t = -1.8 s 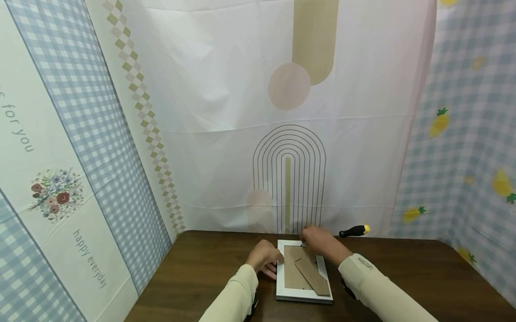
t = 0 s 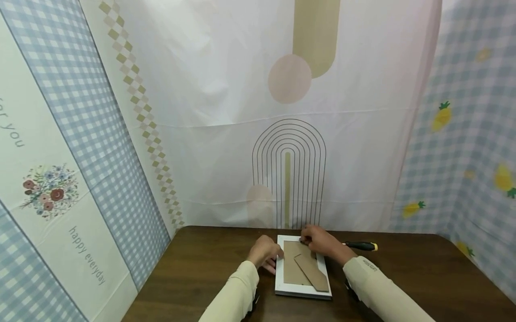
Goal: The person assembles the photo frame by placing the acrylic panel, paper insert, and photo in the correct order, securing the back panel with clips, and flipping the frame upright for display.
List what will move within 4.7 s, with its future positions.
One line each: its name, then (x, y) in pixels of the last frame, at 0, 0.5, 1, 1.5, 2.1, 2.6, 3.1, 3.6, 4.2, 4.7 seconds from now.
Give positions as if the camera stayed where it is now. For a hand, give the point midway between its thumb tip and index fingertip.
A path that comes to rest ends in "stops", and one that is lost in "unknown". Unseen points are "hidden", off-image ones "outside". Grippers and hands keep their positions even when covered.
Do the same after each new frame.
black and yellow screwdriver: (344, 244) (344, 245) (342, 247) (346, 249) (347, 249) (345, 246) (345, 247) (345, 247) (344, 245) (359, 253)

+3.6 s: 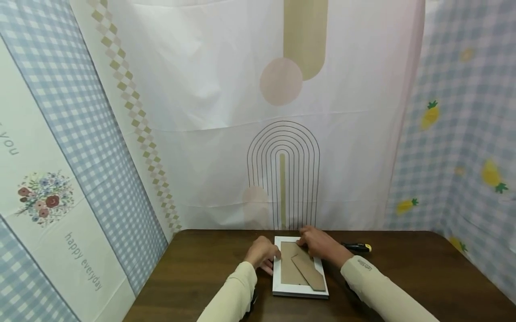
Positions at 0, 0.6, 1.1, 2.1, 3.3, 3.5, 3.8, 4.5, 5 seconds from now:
black and yellow screwdriver: (341, 244) (340, 243) (356, 250) (349, 241) (345, 251) (346, 252) (348, 259) (350, 267) (351, 271)
right hand: (305, 246) (303, 242) (305, 241) (308, 251) (303, 266) (303, 268) (302, 273) (301, 281) (302, 282)

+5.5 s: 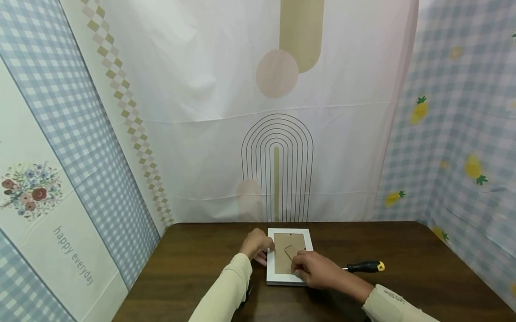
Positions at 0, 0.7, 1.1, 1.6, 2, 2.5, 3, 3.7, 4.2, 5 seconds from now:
black and yellow screwdriver: (346, 268) (346, 269) (345, 267) (346, 266) (344, 262) (343, 259) (345, 256) (343, 246) (332, 244) (320, 240)
right hand: (295, 274) (297, 271) (298, 270) (299, 272) (300, 270) (298, 270) (299, 271) (291, 256) (282, 246) (281, 244)

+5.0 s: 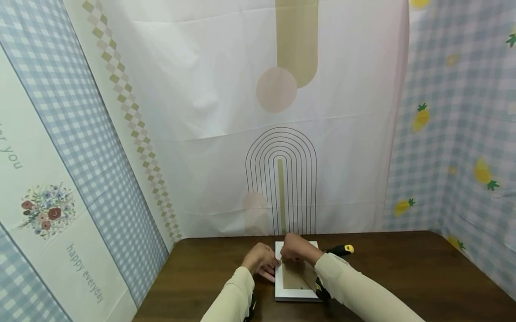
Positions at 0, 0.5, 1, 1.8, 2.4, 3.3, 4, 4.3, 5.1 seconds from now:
black and yellow screwdriver: (328, 251) (320, 244) (321, 244) (336, 251) (335, 252) (335, 252) (335, 253) (335, 254) (344, 258)

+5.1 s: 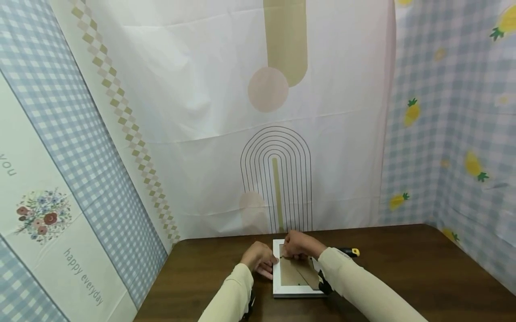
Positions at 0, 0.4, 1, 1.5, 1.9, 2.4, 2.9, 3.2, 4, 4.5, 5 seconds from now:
black and yellow screwdriver: (341, 251) (358, 257) (350, 258) (343, 259) (353, 266) (363, 271) (365, 272) (365, 272) (352, 250) stops
left hand: (278, 260) (278, 260) (278, 261) (278, 261) (278, 261) (278, 261) (278, 261) (278, 261) (275, 263) (280, 277) (281, 282)
right hand: (288, 254) (292, 248) (308, 237) (323, 234) (332, 233) (344, 233) (351, 238) (351, 238) (345, 235) (318, 231) (306, 237)

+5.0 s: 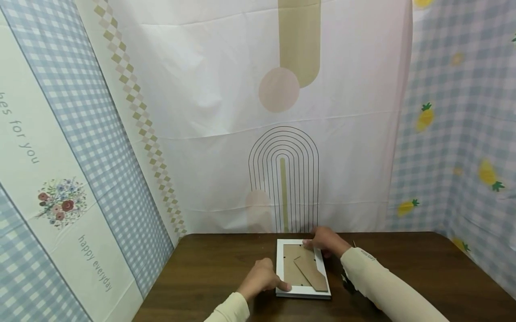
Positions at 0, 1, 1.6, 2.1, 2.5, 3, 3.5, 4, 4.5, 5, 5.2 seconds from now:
left hand: (283, 282) (285, 285) (279, 273) (285, 277) (285, 273) (286, 272) (287, 270) (288, 269) (289, 266) (290, 262) (291, 261)
right hand: (311, 238) (310, 246) (308, 246) (306, 245) (304, 242) (284, 231) (279, 232) (280, 233) (281, 230) (283, 227) (283, 226)

